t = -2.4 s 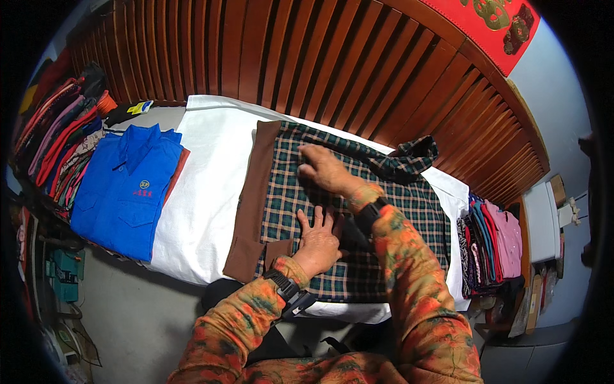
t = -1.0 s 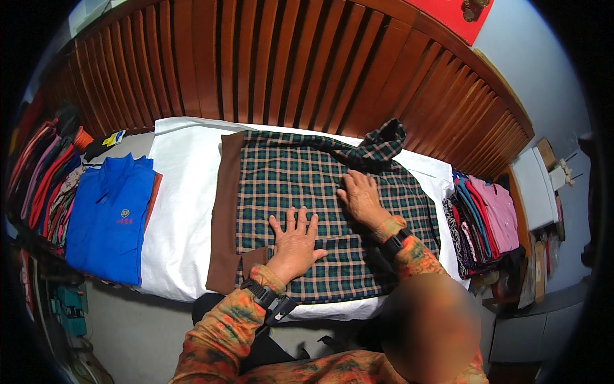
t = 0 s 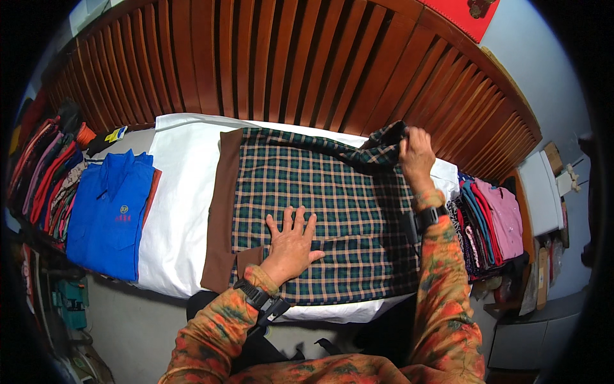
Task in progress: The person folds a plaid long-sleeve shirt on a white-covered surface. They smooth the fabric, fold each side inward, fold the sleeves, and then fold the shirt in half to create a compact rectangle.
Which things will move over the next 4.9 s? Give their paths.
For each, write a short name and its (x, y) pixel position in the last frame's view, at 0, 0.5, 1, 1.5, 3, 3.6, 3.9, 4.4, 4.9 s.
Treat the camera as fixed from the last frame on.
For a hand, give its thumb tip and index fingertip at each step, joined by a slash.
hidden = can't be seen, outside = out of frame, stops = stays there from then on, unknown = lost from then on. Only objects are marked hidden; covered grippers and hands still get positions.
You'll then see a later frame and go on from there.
green plaid shirt with brown cuffs: (319, 215) (321, 213) (319, 214) (324, 216) (319, 218) (317, 214) (317, 214) (314, 222) (317, 228)
left hand: (320, 254)/(312, 217) (322, 253)/(312, 216) (321, 253)/(311, 217) (322, 251)/(312, 215) (323, 249)/(314, 213) (283, 217)/(273, 192) (243, 162)/(240, 151) (231, 148)/(233, 139) (215, 158)/(217, 150)
right hand: (402, 140)/(406, 131) (403, 164)/(407, 163) (389, 172)/(393, 161) (437, 208)/(430, 206) (386, 247)/(392, 250) (356, 211)/(361, 189) (355, 211)/(360, 190) (375, 219)/(392, 201) (414, 218)/(413, 227)

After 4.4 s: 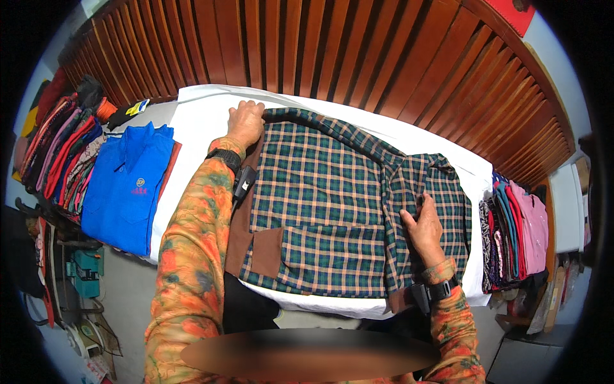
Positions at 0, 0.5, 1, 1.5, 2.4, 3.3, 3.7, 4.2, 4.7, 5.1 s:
green plaid shirt with brown cuffs: (341, 206) (344, 214) (347, 221) (349, 222) (353, 220) (358, 223) (359, 224) (360, 225) (359, 223) (358, 219)
left hand: (258, 122)/(260, 113) (239, 132)/(242, 123) (239, 162)/(244, 145) (243, 171)/(245, 155) (262, 175)/(266, 151) (257, 176)/(265, 155) (259, 176)/(266, 156) (258, 176)/(264, 155) (257, 177)/(263, 155) (250, 175)/(258, 152)
right hand: (405, 210)/(425, 193) (445, 214)/(444, 225) (429, 240)/(432, 249) (444, 241)/(442, 234) (427, 263)/(436, 256) (417, 189)/(429, 196) (450, 193)/(452, 207) (440, 216)/(440, 230) (445, 187)/(438, 177) (457, 176)/(456, 172)

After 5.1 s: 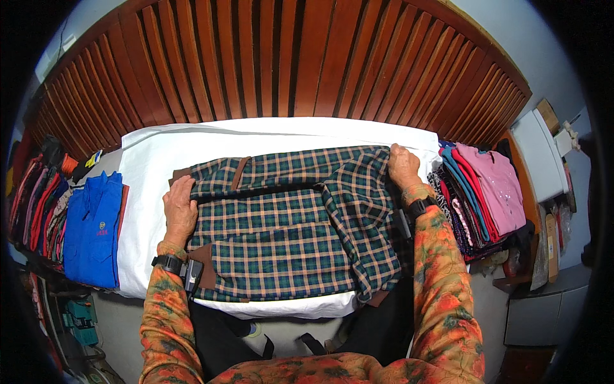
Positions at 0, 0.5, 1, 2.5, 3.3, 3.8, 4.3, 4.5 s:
green plaid shirt with brown cuffs: (293, 223) (291, 223) (291, 223) (274, 218) (272, 225) (272, 225) (269, 225) (276, 225)
left hand: (189, 202)/(191, 180) (189, 204)/(194, 178) (189, 204)/(191, 175) (189, 153)/(196, 137) (210, 173)/(210, 155) (214, 202)/(210, 185) (196, 253)/(194, 238) (195, 250)/(191, 236)
right hand: (396, 155)/(395, 152) (393, 145)/(388, 143) (400, 154)/(401, 142) (311, 151)/(307, 139) (279, 172)/(277, 149) (275, 195)/(272, 175) (233, 275)/(226, 238) (240, 270)/(229, 249)

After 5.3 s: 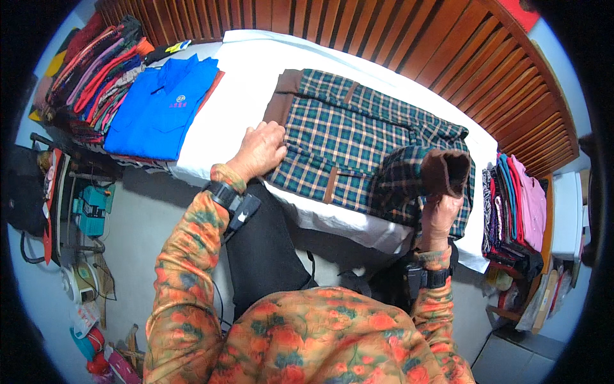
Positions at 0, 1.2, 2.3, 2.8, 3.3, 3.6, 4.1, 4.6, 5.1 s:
green plaid shirt with brown cuffs: (366, 149) (374, 148) (371, 150) (371, 151) (375, 153) (376, 153) (382, 155) stops
left hand: (284, 147)/(279, 140) (300, 130)/(299, 126) (325, 145)/(320, 131) (319, 173)/(325, 161) (312, 170)/(317, 160) (320, 139)/(319, 123) (351, 131)/(350, 114) (344, 165)/(351, 147) (407, 239)/(397, 221)
right hand: (437, 181)/(438, 165) (354, 193)/(353, 175) (397, 164)/(393, 148) (393, 183)/(394, 174) (384, 186)/(381, 169) (418, 175)/(423, 160) (434, 175)/(436, 164) (429, 222)/(442, 210) (429, 224)/(438, 213)

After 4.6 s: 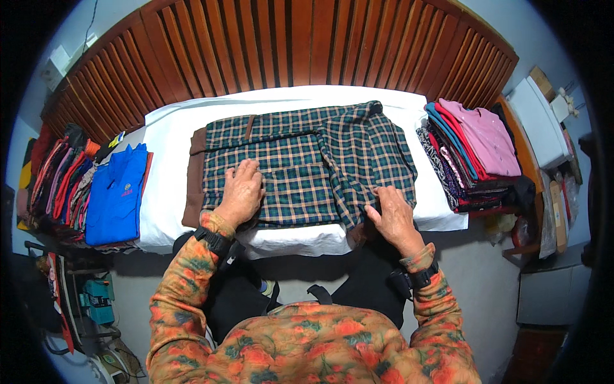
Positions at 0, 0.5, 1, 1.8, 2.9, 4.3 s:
left hand: (264, 193)/(263, 175) (349, 235)/(338, 221) (336, 214)/(336, 211) (319, 227)/(317, 222) (317, 217)/(325, 202) (304, 222)/(313, 213)
right hand: (369, 208)/(378, 190) (372, 210)/(376, 195) (358, 205)/(359, 189) (351, 212)/(355, 197) (374, 177)/(371, 180) (371, 118)/(373, 113)

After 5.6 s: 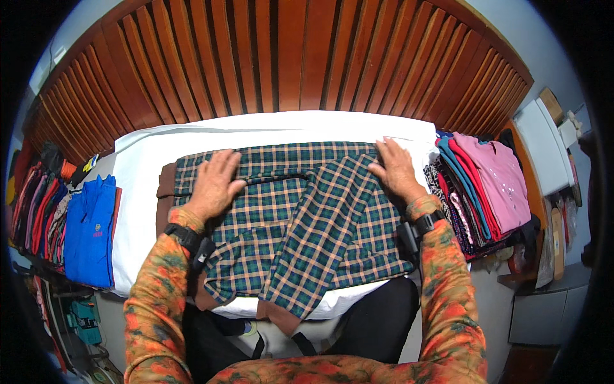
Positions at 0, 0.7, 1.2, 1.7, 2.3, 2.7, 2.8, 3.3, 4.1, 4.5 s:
left hand: (236, 182)/(229, 156) (263, 246)/(258, 214) (281, 280)/(276, 246) (284, 284)/(272, 249) (283, 277)/(285, 249) (221, 178)/(216, 156) (224, 185)/(215, 161) (245, 232)/(241, 208) (280, 296)/(268, 282) (265, 286)/(259, 273)
right hand: (373, 165)/(383, 143) (449, 205)/(438, 196) (412, 242)/(417, 221) (390, 212)/(393, 188) (337, 180)/(341, 152) (314, 198)/(310, 172) (315, 197)/(308, 175) (314, 195)/(308, 174) (329, 236)/(328, 212) (349, 236)/(333, 209)

